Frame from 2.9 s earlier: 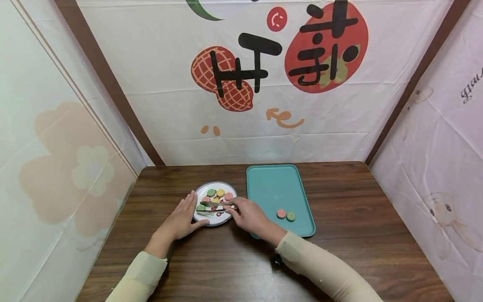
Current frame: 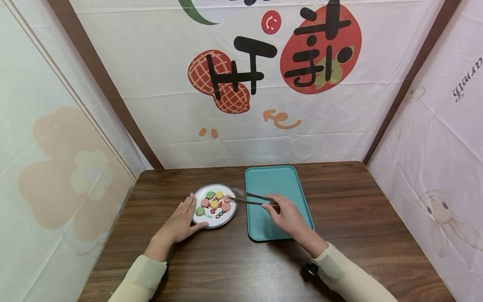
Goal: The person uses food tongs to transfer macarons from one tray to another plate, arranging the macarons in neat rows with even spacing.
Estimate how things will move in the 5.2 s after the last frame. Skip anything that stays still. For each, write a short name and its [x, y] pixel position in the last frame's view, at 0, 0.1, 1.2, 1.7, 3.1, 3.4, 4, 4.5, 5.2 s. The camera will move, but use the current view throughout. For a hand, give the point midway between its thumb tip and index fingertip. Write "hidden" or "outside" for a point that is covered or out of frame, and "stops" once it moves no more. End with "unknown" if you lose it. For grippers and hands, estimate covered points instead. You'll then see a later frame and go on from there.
metal food tongs: [254, 199] [255, 199] [273, 199] [282, 199] [299, 209] [300, 213] [300, 214] [299, 214] [293, 213]
right hand: [253, 202] [254, 202] [273, 202] [281, 203] [300, 212] [301, 215] [300, 217] [300, 217] [294, 215]

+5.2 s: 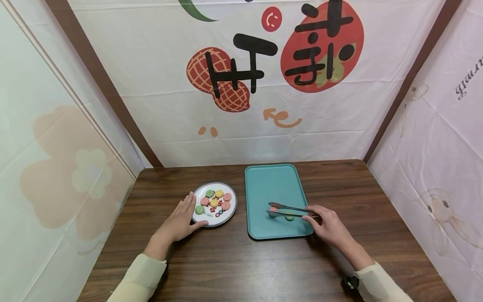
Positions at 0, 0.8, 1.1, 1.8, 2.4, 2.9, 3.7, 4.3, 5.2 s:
metal food tongs: [293, 212] [285, 210] [281, 210] [271, 208] [262, 208] [253, 208] [243, 207] [234, 207] [229, 207]
pink macaron: [273, 210] [265, 209] [261, 209] [251, 207] [242, 208] [234, 208] [224, 208] [215, 208] [212, 209]
right hand: [294, 214] [285, 213] [281, 212] [272, 210] [263, 210] [254, 210] [243, 207] [233, 207] [227, 207]

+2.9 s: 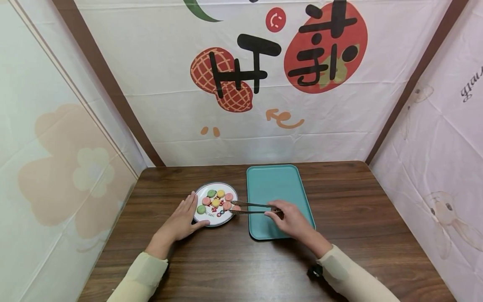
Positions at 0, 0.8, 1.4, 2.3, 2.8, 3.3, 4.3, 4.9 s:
metal food tongs: [255, 208] [244, 207] [236, 207] [231, 207] [230, 207] [229, 208] [229, 206] [237, 202]
pink macaron: [235, 208] [226, 207] [217, 208] [213, 209] stops
right hand: [256, 210] [245, 207] [235, 207] [228, 207] [228, 207] [227, 207] [228, 206] [236, 203]

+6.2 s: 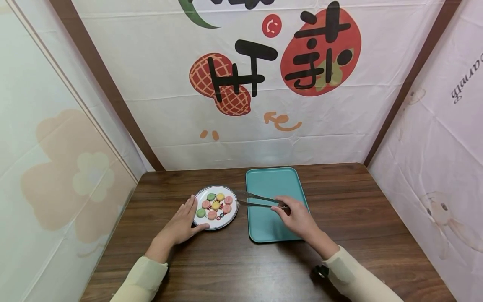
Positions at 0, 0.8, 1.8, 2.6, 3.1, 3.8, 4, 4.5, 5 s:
metal food tongs: [261, 201] [280, 205] [301, 210] [311, 218] [313, 218] [313, 220] [313, 220] [309, 218] [302, 215]
green macaron: [290, 218] [290, 218] [290, 218] [290, 218] [291, 216] [291, 217] [290, 216] [287, 215] [280, 212]
right hand: [262, 204] [280, 208] [303, 213] [314, 220] [315, 221] [315, 223] [314, 223] [310, 220] [303, 217]

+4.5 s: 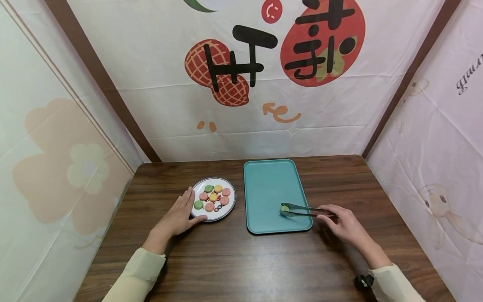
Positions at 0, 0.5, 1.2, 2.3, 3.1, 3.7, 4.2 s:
metal food tongs: [307, 211] [299, 208] [290, 204] [261, 203] [244, 202] [239, 203] [237, 204]
green macaron: [285, 208] [278, 205] [268, 202] [240, 204] [225, 205] [221, 207] [219, 207]
right hand: [308, 214] [301, 210] [291, 206] [261, 203] [243, 203] [237, 203] [235, 203]

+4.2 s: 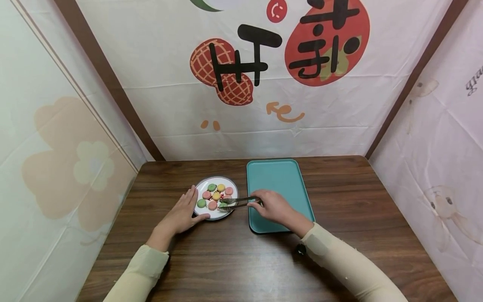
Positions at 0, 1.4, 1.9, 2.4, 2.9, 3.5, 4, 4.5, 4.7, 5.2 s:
metal food tongs: [241, 203] [242, 201] [251, 196] [265, 192] [283, 187] [308, 181] [323, 184] [326, 187] [326, 189] [326, 192]
right hand: [238, 201] [240, 200] [249, 196] [264, 193] [281, 189] [308, 186] [321, 188] [326, 192] [326, 194] [325, 200]

